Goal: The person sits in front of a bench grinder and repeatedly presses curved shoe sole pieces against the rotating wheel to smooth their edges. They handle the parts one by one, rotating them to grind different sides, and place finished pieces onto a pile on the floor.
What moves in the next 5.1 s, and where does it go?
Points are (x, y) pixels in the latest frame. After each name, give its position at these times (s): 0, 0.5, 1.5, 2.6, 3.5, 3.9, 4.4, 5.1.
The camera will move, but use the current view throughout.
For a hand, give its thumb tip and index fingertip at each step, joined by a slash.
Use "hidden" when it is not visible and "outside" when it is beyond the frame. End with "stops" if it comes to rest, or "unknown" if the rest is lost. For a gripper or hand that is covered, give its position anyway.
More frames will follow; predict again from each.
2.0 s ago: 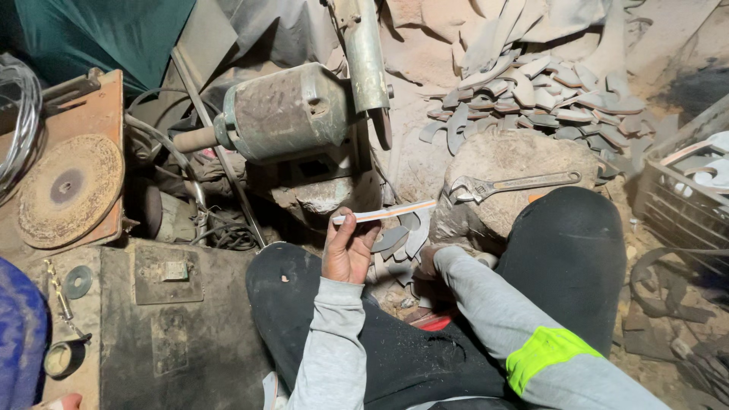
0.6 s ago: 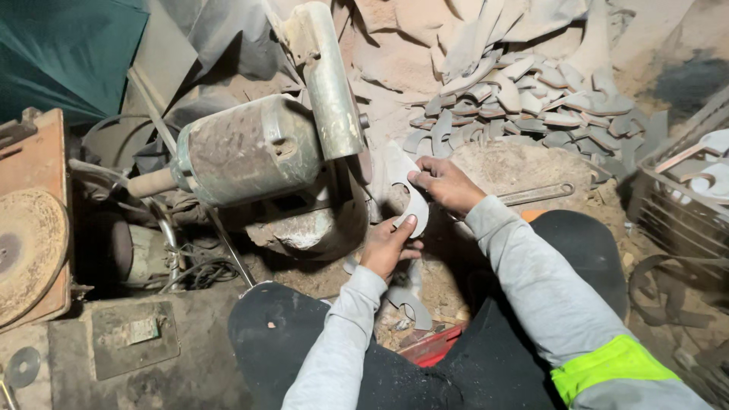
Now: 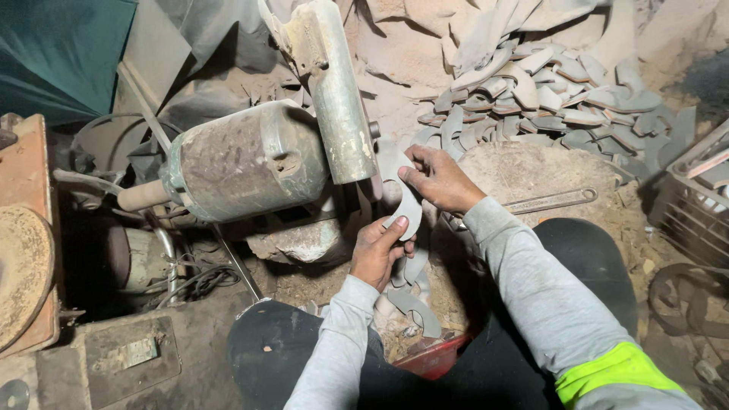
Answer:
curved grey sole piece with orange stripe: (404, 194) (407, 205) (395, 194) (410, 201) (396, 181) (390, 181) (389, 193) (394, 198)
left hand: (403, 220)/(413, 227) (412, 243)/(403, 239) (398, 232)/(388, 226) (426, 235)/(420, 227) (456, 204)/(459, 217) (454, 203)/(456, 217) (383, 218)/(378, 207) (425, 216)/(435, 211)
right hand: (401, 172)/(407, 172) (407, 195)/(416, 193) (399, 184)/(399, 177) (414, 189)/(415, 181) (389, 165)/(396, 159) (387, 161)/(399, 156) (400, 185)/(396, 172) (389, 169)/(395, 166)

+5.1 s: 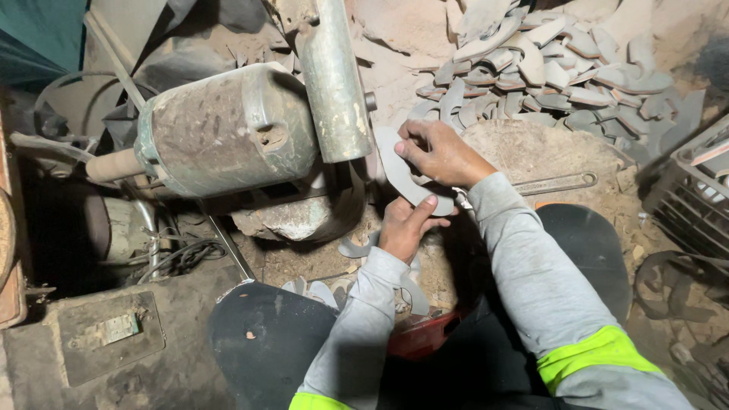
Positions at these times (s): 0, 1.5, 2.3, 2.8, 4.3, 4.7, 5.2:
curved grey sole piece with orange stripe: (401, 179) (401, 178) (423, 170) (419, 164) (403, 157) (432, 127) (444, 136)
left hand: (432, 199)/(442, 194) (410, 213)/(403, 210) (449, 206)/(461, 210) (446, 200)/(457, 206) (479, 172)/(469, 159) (479, 121)/(478, 105) (468, 156)/(477, 145)
right hand: (399, 149)/(404, 146) (414, 161)/(422, 135) (403, 146)/(406, 146) (397, 138)/(401, 138) (409, 150)/(420, 152) (399, 140)/(408, 138) (397, 138)/(413, 136)

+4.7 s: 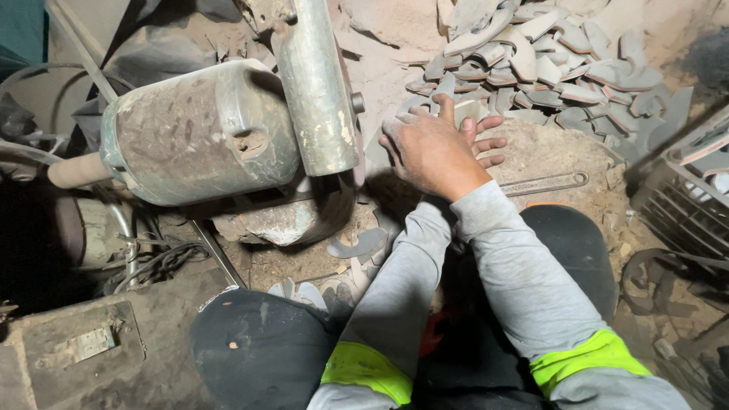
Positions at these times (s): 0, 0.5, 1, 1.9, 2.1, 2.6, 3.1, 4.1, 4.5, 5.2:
curved grey sole piece with orange stripe: (421, 128) (433, 136) (375, 135) (376, 154) (416, 203) (405, 176) (400, 180) (371, 146) (368, 161) (369, 183)
left hand: (469, 121)/(468, 104) (458, 157)/(467, 145) (405, 192)/(408, 197) (432, 195)/(439, 216) (475, 217)/(471, 217) (410, 224)/(410, 213) (401, 212)/(396, 208) (388, 193)/(377, 175) (383, 190)/(375, 170) (388, 221)/(378, 191)
right hand: (387, 142)/(396, 139) (385, 140)/(401, 137) (379, 145)/(392, 135) (386, 159)/(398, 151) (417, 200)/(418, 203) (419, 168)/(428, 165) (416, 159)/(433, 162) (375, 169)/(377, 144) (368, 167)/(373, 142) (375, 196)/(377, 177)

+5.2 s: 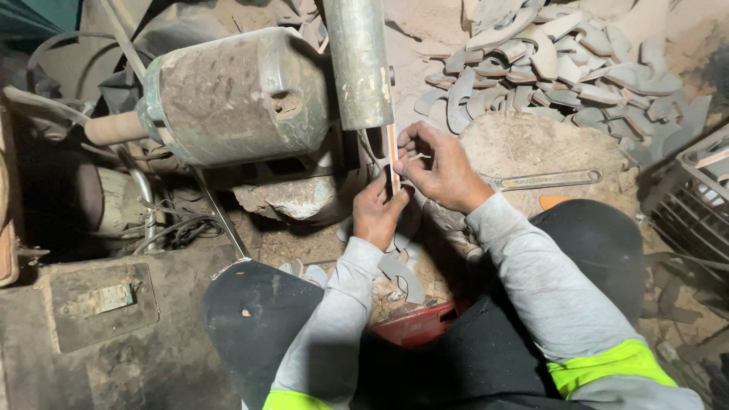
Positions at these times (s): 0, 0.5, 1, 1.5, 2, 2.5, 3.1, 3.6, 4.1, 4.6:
curved grey sole piece with orange stripe: (392, 154) (414, 170) (402, 172) (395, 159) (428, 171) (402, 130) (393, 140) (403, 177) (434, 190) (433, 173)
left hand: (406, 194)/(399, 166) (417, 212)/(394, 182) (411, 211)/(387, 179) (408, 207)/(402, 179) (404, 206)/(391, 173) (417, 179)/(405, 160) (409, 168)/(400, 144) (421, 217)/(396, 188) (436, 237)/(441, 222) (411, 222)/(400, 179)
right hand: (398, 164)/(402, 146) (424, 187)/(419, 163) (409, 187)/(409, 166) (401, 176)/(405, 155) (444, 184)/(431, 159) (410, 145)/(413, 123) (397, 132)/(400, 110) (411, 197)/(411, 171) (453, 189)/(439, 148) (444, 143)/(434, 145)

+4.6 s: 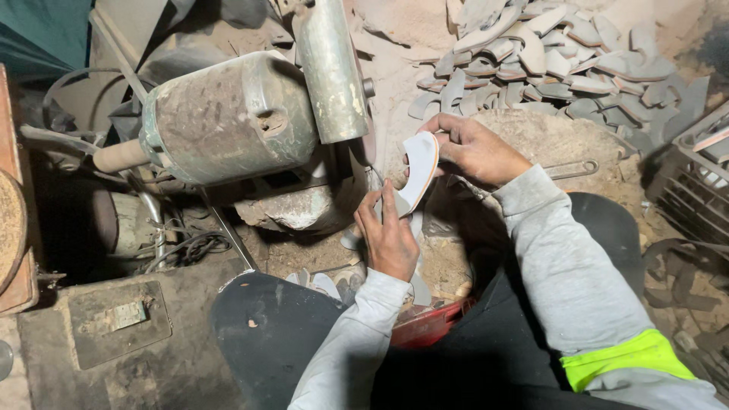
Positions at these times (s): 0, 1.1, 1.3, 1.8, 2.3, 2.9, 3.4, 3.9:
curved grey sole piece with orange stripe: (418, 172) (401, 185) (406, 180) (400, 158) (380, 149) (393, 156) (378, 158) (391, 191)
left hand: (402, 221)/(387, 180) (394, 231)/(386, 195) (410, 219)/(397, 190) (413, 198)/(388, 166) (391, 186)/(387, 162) (399, 201)/(383, 170) (390, 191)/(385, 159) (398, 224)/(372, 197)
right hand: (426, 143)/(418, 145) (409, 191)/(402, 170) (425, 172)/(417, 148) (406, 169)/(408, 147) (384, 150)/(385, 133) (392, 171)/(396, 140) (380, 153)/(383, 133) (395, 199)/(395, 184)

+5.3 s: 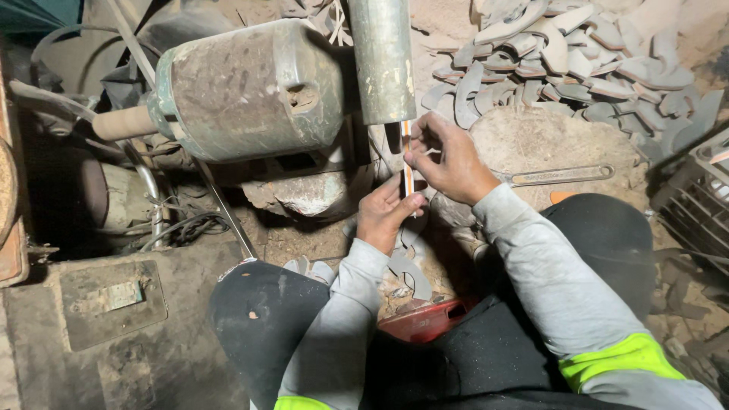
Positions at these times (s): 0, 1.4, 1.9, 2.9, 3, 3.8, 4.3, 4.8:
curved grey sole piece with orange stripe: (408, 163) (405, 174) (412, 147) (405, 196) (408, 201) hidden hidden hidden
curved grey sole piece: hidden hidden hidden (403, 241) (403, 241) (403, 241) (415, 211) (462, 138)
left hand: (419, 199)/(413, 170) (412, 210)/(382, 187) (420, 189)/(414, 153) (375, 228)/(367, 196) (376, 233)/(371, 200) unknown
right hand: (408, 155)/(415, 138) (419, 181)/(417, 168) (414, 143)/(419, 125) (450, 209)/(445, 184) (453, 211)/(443, 188) (406, 228)/(406, 221) (393, 228)/(393, 211) (444, 107)/(438, 109)

